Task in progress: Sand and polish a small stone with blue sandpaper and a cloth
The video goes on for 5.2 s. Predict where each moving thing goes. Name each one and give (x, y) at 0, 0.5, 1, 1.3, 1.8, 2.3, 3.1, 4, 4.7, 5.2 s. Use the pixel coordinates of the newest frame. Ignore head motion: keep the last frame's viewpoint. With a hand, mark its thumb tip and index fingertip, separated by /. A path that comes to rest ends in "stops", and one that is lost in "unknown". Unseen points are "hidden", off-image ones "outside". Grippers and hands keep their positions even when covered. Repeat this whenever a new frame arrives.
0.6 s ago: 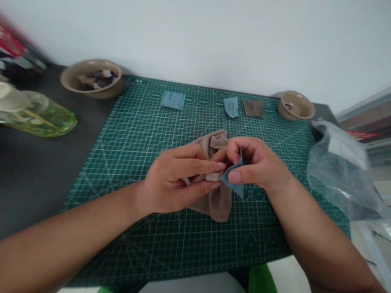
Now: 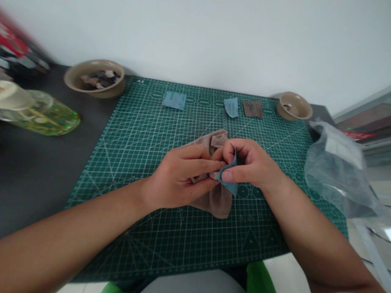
small beige stone: (214, 175) (213, 172) (212, 169) (213, 170) (214, 171) (216, 172) (216, 170) (216, 172) (216, 173) (211, 166)
folded blue sandpaper: (230, 174) (225, 167) (232, 167) (231, 168) (226, 163) (234, 166) (233, 172) (235, 173) (234, 174) (225, 175)
left hand: (222, 180)/(227, 173) (218, 171)/(224, 171) (220, 175)/(228, 167) (219, 175)/(229, 169) (212, 168)/(223, 161) (217, 179)/(231, 166) (215, 171)/(227, 163) (216, 173)/(231, 165) (216, 174)/(234, 165) (213, 168)/(226, 161)
right hand: (219, 182)/(230, 166) (207, 177)/(226, 167) (223, 173)/(236, 159) (223, 175)/(237, 163) (210, 168)/(225, 159) (223, 174)/(238, 161) (231, 177)/(244, 163) (234, 172)/(245, 161) (234, 173)/(244, 163) (209, 171)/(229, 165)

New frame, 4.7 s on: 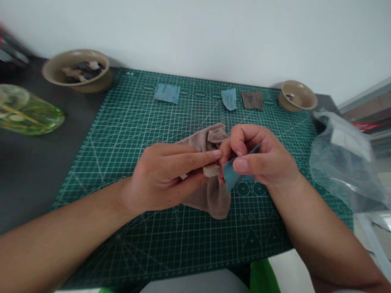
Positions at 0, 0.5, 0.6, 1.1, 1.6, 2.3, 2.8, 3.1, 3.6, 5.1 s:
small beige stone: (211, 171) (207, 163) (206, 164) (210, 165) (210, 167) hidden hidden hidden hidden (210, 187)
folded blue sandpaper: (232, 172) (222, 172) (222, 171) (228, 172) (232, 175) (225, 177) (225, 177) (224, 178) (224, 178) (243, 199)
left hand: (212, 171)/(231, 161) (209, 165)/(223, 157) (210, 167)/(225, 158) (213, 168)/(223, 163) (213, 169)/(221, 163) (212, 172)/(220, 170) (212, 172)/(220, 172) (212, 171)/(220, 173) (217, 172)/(224, 173) (218, 203)/(230, 199)
right hand: (231, 171)/(243, 158) (204, 169)/(227, 161) (204, 168)/(225, 161) (210, 166)/(231, 161) (215, 170)/(236, 160) (207, 170)/(223, 166) (205, 172)/(223, 166) (204, 172)/(223, 167) (203, 172)/(223, 167) (224, 204)/(239, 183)

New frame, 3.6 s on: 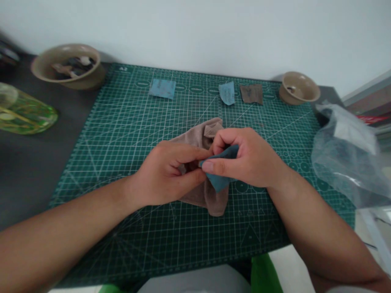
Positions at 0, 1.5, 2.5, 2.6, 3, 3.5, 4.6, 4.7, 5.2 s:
small beige stone: hidden (204, 185) (203, 176) (203, 175) (203, 168) (207, 165) (206, 165) (206, 168) (208, 168)
folded blue sandpaper: (220, 175) (238, 196) (237, 189) (235, 188) (225, 179) (225, 179) (233, 183) (230, 184) (225, 183)
left hand: (213, 169)/(220, 170) (213, 201)/(225, 197) (213, 189)/(224, 170) (213, 186)/(223, 170) (207, 171)/(221, 161) (207, 167)/(216, 160) (206, 168)/(215, 162) (206, 169)/(215, 162) (209, 171)/(217, 168)
right hand: (198, 169)/(219, 164) (217, 202)/(235, 179) (214, 188)/(233, 171) (211, 183)/(231, 170) (208, 166)/(226, 165) (216, 162)/(227, 166) (213, 170)/(234, 166) (211, 169)/(230, 167) (216, 167)/(228, 171)

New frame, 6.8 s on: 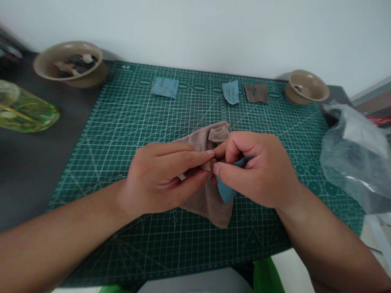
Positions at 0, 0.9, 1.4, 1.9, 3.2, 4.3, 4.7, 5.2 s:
small beige stone: (207, 166) (208, 174) (208, 179) (209, 179) (209, 184) (211, 187) (212, 182) (212, 183)
folded blue sandpaper: (227, 186) (235, 193) (238, 198) (234, 197) (246, 207) (242, 205) (237, 201) (239, 203)
left hand: (209, 169)/(218, 163) (208, 178)/(222, 170) (210, 183)/(221, 175) (210, 182)/(221, 175) (212, 196)/(225, 178) (213, 193)/(228, 184) (213, 185)/(222, 179) (214, 189)/(229, 181)
right hand: (216, 165)/(236, 173) (221, 173)/(243, 175) (219, 176)/(244, 177) (217, 175)/(239, 179) (221, 187)/(249, 182) (217, 183)/(243, 181) (221, 177)/(239, 180) (222, 179)/(242, 179)

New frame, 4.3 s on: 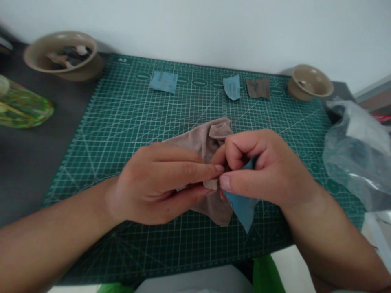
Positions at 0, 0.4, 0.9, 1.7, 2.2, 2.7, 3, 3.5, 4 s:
small beige stone: (211, 184) (213, 179) (213, 180) (212, 181) (212, 181) (211, 180) (212, 180) (211, 163) (199, 160)
folded blue sandpaper: (244, 203) (238, 199) (241, 200) (242, 203) (242, 203) (240, 201) (239, 201) (244, 197) (246, 183)
left hand: (213, 190)/(230, 182) (214, 182)/(223, 176) (215, 186)/(230, 178) (215, 187)/(226, 182) (213, 186)/(225, 183) (214, 185)/(232, 185) (214, 187)/(229, 184) (216, 177)/(228, 162) (211, 144)/(200, 170)
right hand: (218, 180)/(245, 178) (221, 174)/(240, 177) (223, 176)/(244, 176) (223, 177)/(245, 176) (223, 177)/(244, 178) (221, 176)/(246, 177) (223, 176)/(246, 180) (222, 172)/(249, 173) (224, 161)/(253, 164)

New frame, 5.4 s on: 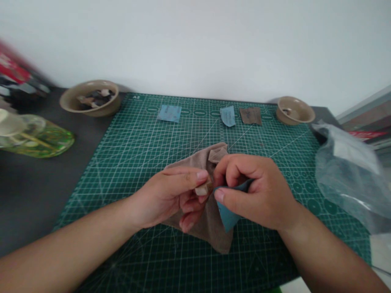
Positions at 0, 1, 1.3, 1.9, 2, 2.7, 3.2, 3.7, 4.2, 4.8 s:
small beige stone: (203, 189) (209, 192) (210, 197) (208, 191) (208, 186) (209, 190) (211, 196) (212, 203) (210, 205) (209, 200)
folded blue sandpaper: (230, 212) (227, 211) (228, 217) (224, 212) (223, 209) (230, 210) (232, 216) (236, 223) (240, 226) (243, 226)
left hand: (209, 173)/(197, 199) (215, 177)/(198, 205) (216, 186)/(202, 208) (216, 179)/(199, 187) (214, 175)/(202, 179) (211, 194)/(218, 192) (213, 199)/(222, 194) (215, 205)/(225, 202) (215, 209)/(225, 203) (215, 208)/(219, 196)
right hand: (217, 194)/(239, 197) (218, 189)/(239, 196) (219, 195)/(242, 202) (217, 190)/(237, 200) (217, 185)/(235, 196) (219, 187)/(232, 194) (220, 193)/(235, 197) (222, 198)/(236, 202) (226, 199)/(244, 201) (219, 205)/(245, 202)

